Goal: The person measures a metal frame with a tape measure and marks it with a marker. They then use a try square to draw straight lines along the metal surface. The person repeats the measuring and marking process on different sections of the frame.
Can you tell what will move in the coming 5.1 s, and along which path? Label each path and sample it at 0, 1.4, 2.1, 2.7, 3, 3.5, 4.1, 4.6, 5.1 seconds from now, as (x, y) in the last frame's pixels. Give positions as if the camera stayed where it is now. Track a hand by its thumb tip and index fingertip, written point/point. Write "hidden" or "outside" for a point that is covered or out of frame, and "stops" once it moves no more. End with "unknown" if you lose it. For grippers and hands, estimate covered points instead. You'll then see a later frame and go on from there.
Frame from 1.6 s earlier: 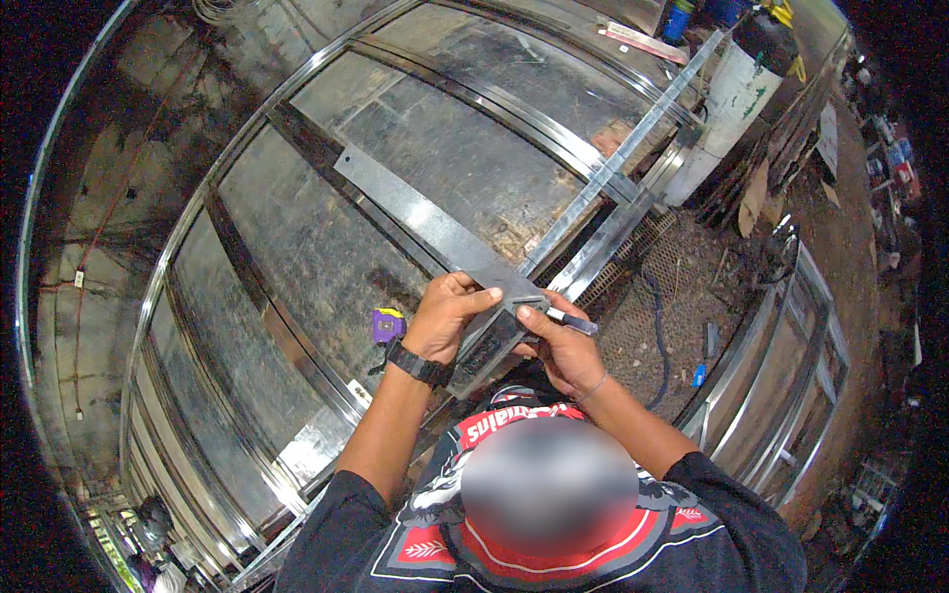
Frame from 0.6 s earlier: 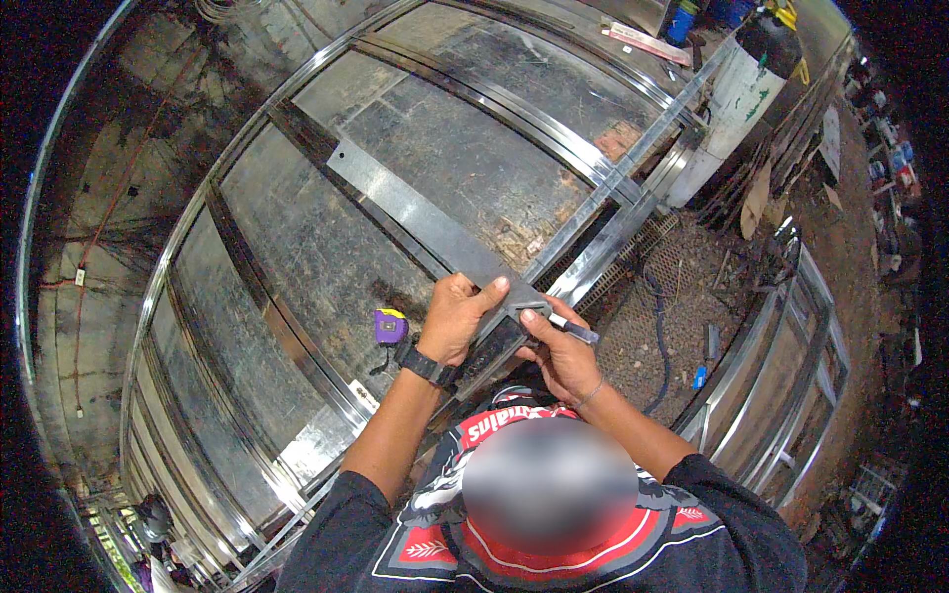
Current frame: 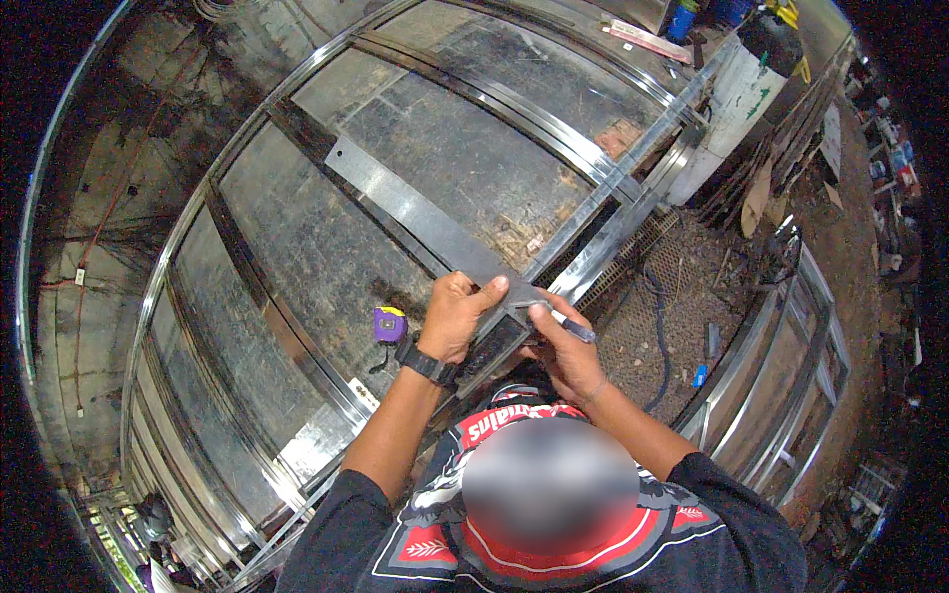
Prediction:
steel try square: (446, 237) (443, 237) (449, 235) (438, 252) stops
white marker with dark cap: (569, 323) (586, 325) (565, 316) (552, 331) (554, 329) (556, 329) (572, 327) (583, 337) (550, 328)
long thin metal strip: (547, 251) (544, 246) (542, 251) (533, 260) (534, 259) stops
left hand: (507, 282)/(503, 291) (499, 274)/(484, 298) (488, 325)/(498, 306) (491, 297)/(490, 304) (495, 292)/(495, 300) (496, 291)/(497, 300) (491, 292)/(484, 306) (491, 293)/(490, 301) (479, 300)/(480, 294)
right hand: (540, 307)/(532, 296) (565, 310)/(558, 295) (526, 310)/(523, 294) (513, 321)/(509, 306) (515, 320)/(511, 306) (524, 313)/(513, 306) (559, 325)/(550, 304) (570, 331)/(562, 313) (515, 320)/(510, 310)

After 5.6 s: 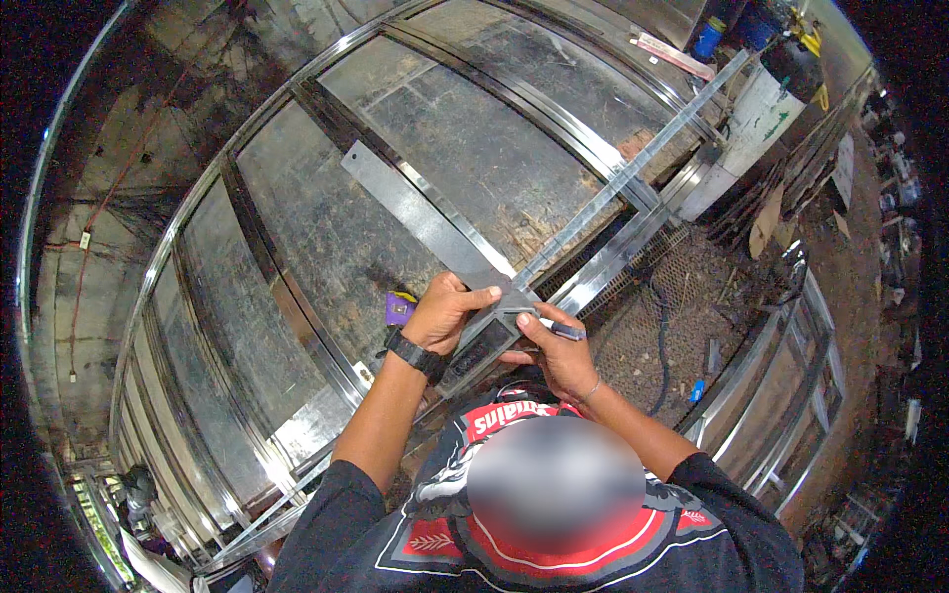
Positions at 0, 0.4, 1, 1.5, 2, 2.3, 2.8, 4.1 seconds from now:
steel try square: (446, 245) (447, 243) (444, 242) (442, 242) (443, 240) (442, 226) (527, 217) (481, 143)
white marker with dark cap: (558, 328) (560, 329) (574, 334) (565, 325) (587, 340) (551, 312) (619, 316) (522, 149)
long thin metal strip: (541, 259) (542, 257) (540, 258) (539, 256) (540, 254) (525, 261) (473, 293) (473, 297)
left hand: (498, 294)/(502, 284) (500, 292)/(501, 285) (498, 291)/(498, 287) (496, 291)/(495, 286) (496, 289)/(495, 286) (498, 281)/(497, 286) (459, 243)/(488, 240) (407, 311)/(385, 307)
right hand: (523, 317)/(515, 308) (532, 313)/(520, 308) (565, 329)/(556, 308) (559, 326)/(549, 305) (574, 329)/(567, 314) (521, 309)/(521, 296) (585, 303)/(578, 291) (507, 152)/(512, 141)

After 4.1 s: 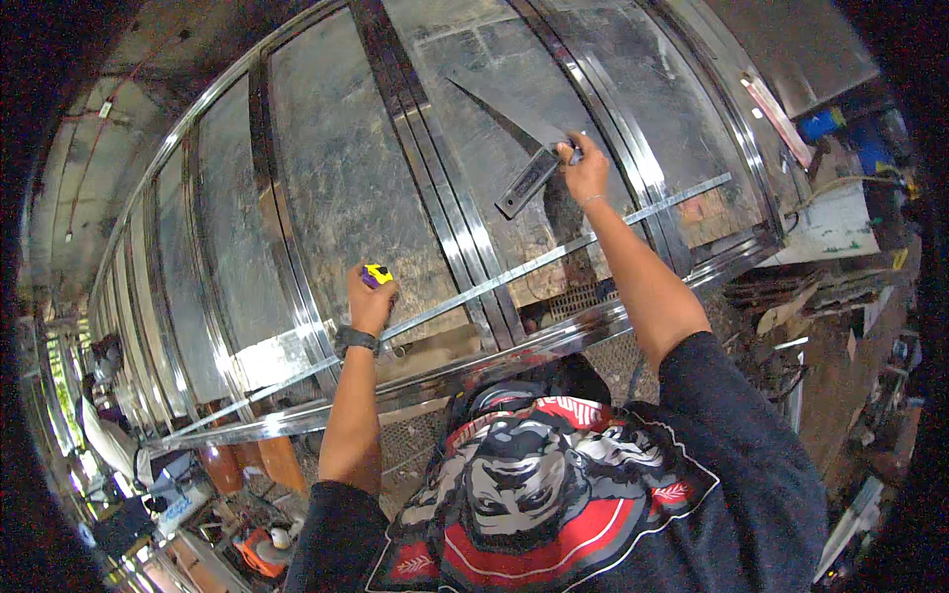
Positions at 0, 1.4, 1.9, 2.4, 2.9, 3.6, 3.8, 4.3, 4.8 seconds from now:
white marker with dark cap: (574, 151) (564, 231) (559, 246) (609, 239) (637, 283) (689, 235) (683, 246) stops
purple and yellow tape measure: (375, 276) (372, 332) (366, 341) stops
left hand: (392, 285)/(371, 270) (383, 328)/(378, 328) (376, 335)/(376, 330) stops
right hand: (555, 149)/(567, 137) (557, 236)/(557, 226) (553, 249)/(550, 240) (595, 235)/(601, 225) (627, 277)/(636, 267) (684, 217)/(690, 211) (667, 224)/(667, 223) stops

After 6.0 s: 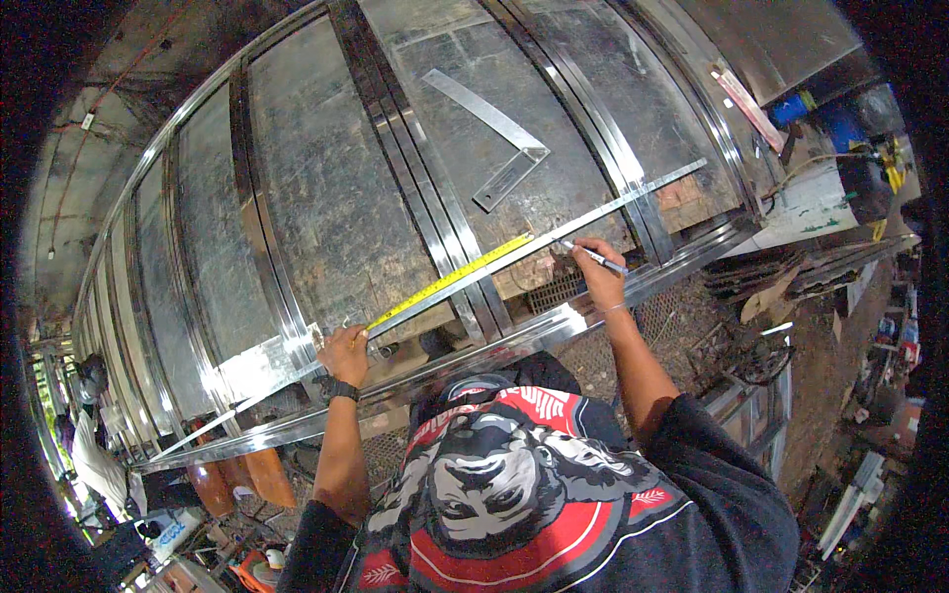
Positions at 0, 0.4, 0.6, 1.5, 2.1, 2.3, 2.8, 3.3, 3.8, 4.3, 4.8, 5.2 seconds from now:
white marker with dark cap: (596, 258) (583, 263) (532, 289) (507, 295) (520, 300) (526, 303) (529, 300) (523, 294) (508, 299) (514, 296) (502, 302) (489, 307)
right hand: (575, 251)/(575, 245) (560, 257)/(559, 251) (509, 289)/(509, 282) (486, 293)/(485, 284) (497, 297)/(498, 289) (501, 299)/(503, 292) (507, 296)/(508, 290) (500, 291)/(501, 283) (490, 295)/(490, 284) (495, 290)/(497, 278) (486, 294)/(487, 283) (472, 301)/(474, 292)

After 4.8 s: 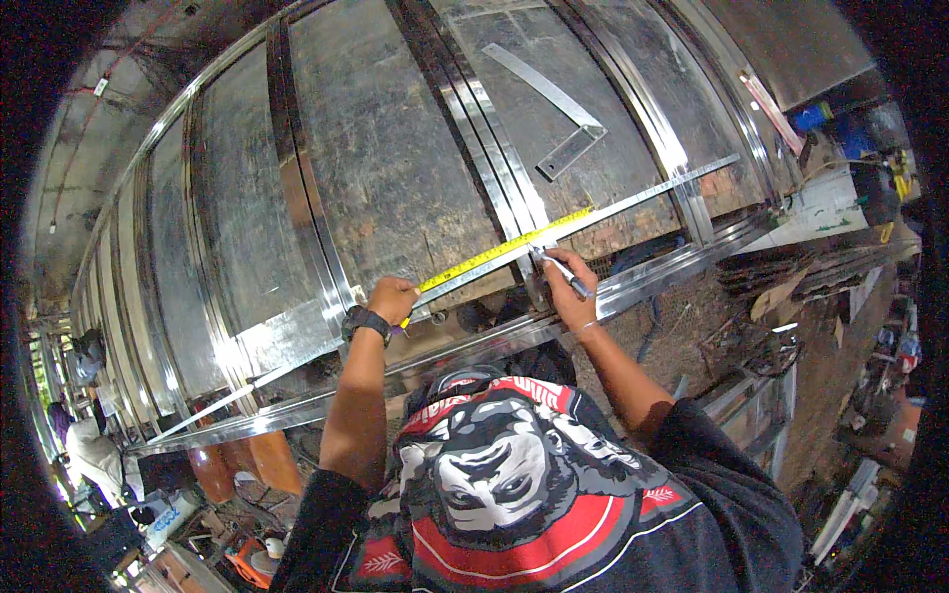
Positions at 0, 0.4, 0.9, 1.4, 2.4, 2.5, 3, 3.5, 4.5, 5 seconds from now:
white marker with dark cap: (565, 273) (553, 277) (547, 283) (547, 283) (547, 273) (546, 271) (541, 270) (544, 273) (534, 273) (533, 279)
right hand: (550, 264)/(550, 254) (537, 270)/(537, 261) (528, 276)/(528, 265) (529, 275)/(530, 267) (517, 266)/(527, 263) (517, 263)/(526, 261) (515, 265)/(524, 264) (512, 267)/(521, 264) (506, 270)/(515, 266) (500, 274)/(508, 270)

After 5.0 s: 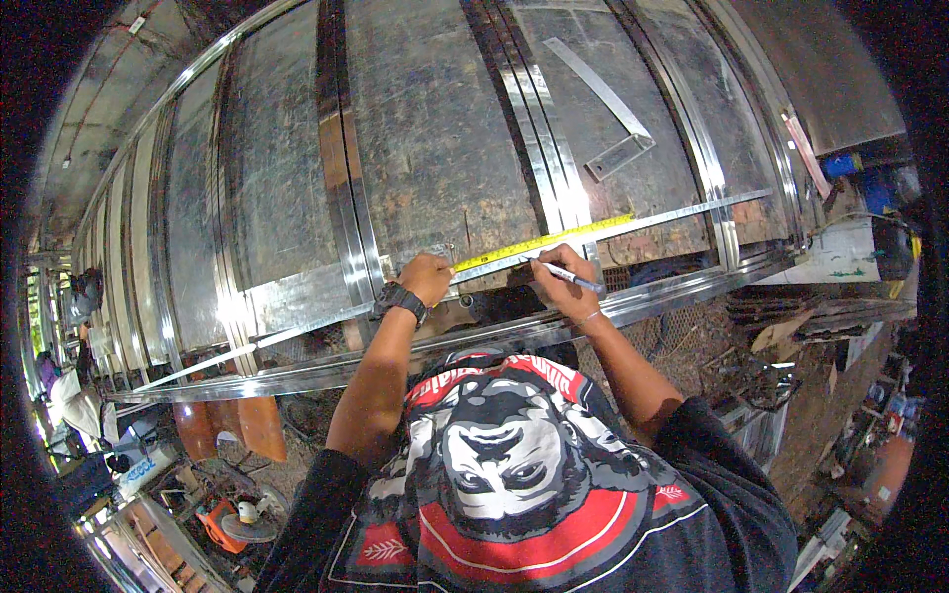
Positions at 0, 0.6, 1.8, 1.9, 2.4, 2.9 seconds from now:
white marker with dark cap: (568, 276) (552, 274) (537, 281) (536, 281) (572, 283) (595, 303)
right hand: (537, 266)/(544, 263) (526, 267)/(536, 265) (513, 272)/(520, 269) (512, 273)/(520, 270) (540, 269)/(548, 267) (567, 280)/(575, 281)

